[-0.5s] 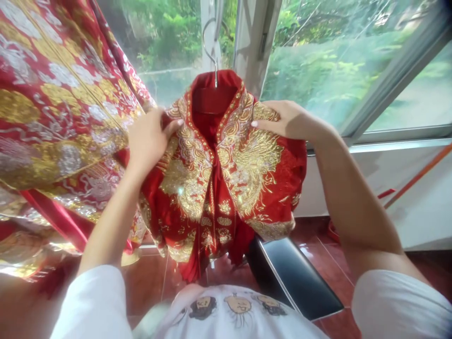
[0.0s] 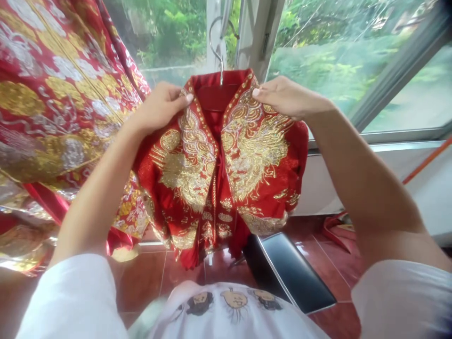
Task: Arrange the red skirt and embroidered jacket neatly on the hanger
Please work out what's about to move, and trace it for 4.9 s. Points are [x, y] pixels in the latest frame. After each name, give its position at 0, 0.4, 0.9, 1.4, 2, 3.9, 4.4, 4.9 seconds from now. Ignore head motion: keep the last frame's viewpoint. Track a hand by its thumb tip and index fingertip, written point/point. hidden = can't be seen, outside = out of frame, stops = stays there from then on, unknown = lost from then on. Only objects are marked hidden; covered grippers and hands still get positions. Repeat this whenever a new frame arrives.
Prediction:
left hand: [201, 93]/[188, 113] [197, 96]/[193, 115] [201, 196]/[192, 187] [242, 206]/[236, 215] [260, 90]/[266, 82] [194, 83]/[170, 102] [193, 90]/[167, 107] [195, 99]/[189, 90]
right hand: [250, 95]/[275, 99] [254, 95]/[273, 103] [252, 199]/[265, 181] [235, 194]/[224, 194] [298, 96]/[285, 100] [250, 76]/[276, 93] [252, 78]/[274, 94] [259, 91]/[267, 93]

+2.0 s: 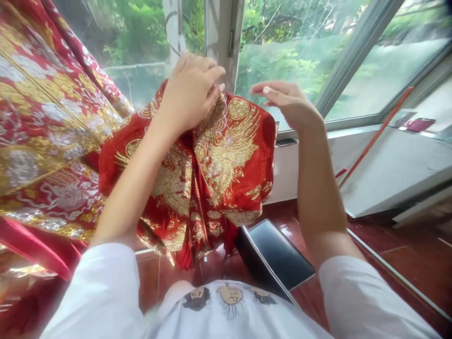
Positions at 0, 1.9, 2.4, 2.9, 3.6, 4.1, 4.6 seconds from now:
red jacket with gold embroidery: [201, 165] [198, 159] [201, 160] [205, 161] [197, 161] [208, 153] [207, 155]
left hand: [222, 87]/[228, 79] [153, 82]/[132, 103] [153, 89]/[130, 109] [159, 98]/[154, 89] [200, 227]/[200, 238] [205, 202]/[207, 202] [174, 241]/[175, 243]
right hand: [259, 92]/[250, 96] [211, 74]/[239, 89] [215, 75]/[238, 90] [223, 88]/[232, 90] [228, 205]/[229, 187] [200, 190]/[201, 172] [245, 235]/[255, 230]

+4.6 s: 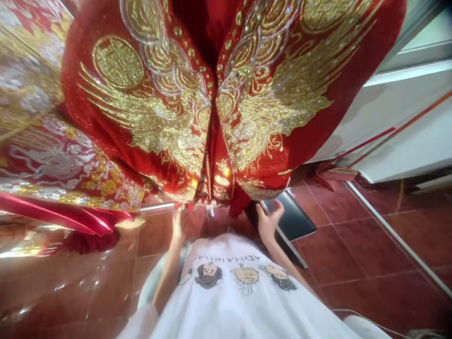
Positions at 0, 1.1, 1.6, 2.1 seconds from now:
red jacket with gold embroidery: [219, 108] [217, 120] stops
right hand: [258, 203]/[269, 198] [232, 205]/[234, 199] [230, 205]/[234, 195] [231, 203]/[232, 194]

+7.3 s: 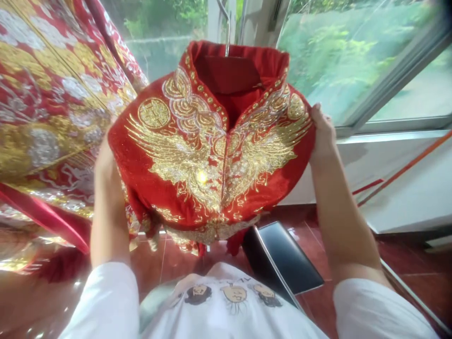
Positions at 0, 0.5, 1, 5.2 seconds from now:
red jacket with gold embroidery: [219, 155] [229, 152] [232, 159] [282, 274]
red pleated skirt: [219, 244] [219, 244] [219, 244] [222, 176]

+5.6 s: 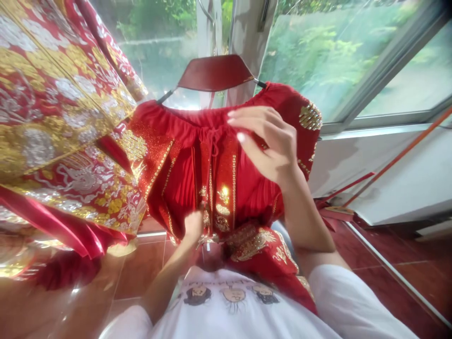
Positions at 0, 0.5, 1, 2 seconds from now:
left hand: [201, 212]/[202, 217] [208, 176]/[211, 169] [208, 177]/[212, 172] [192, 173]/[205, 173]
right hand: [240, 136]/[222, 130] [231, 153]/[219, 133] [314, 187]/[292, 205] [211, 199]/[212, 208]

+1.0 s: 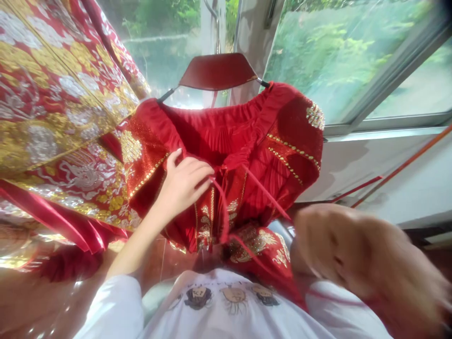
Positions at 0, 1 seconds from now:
left hand: [208, 178]/[212, 173] [192, 173]/[205, 174]
right hand: [316, 192]/[293, 209] [211, 200]/[212, 208]

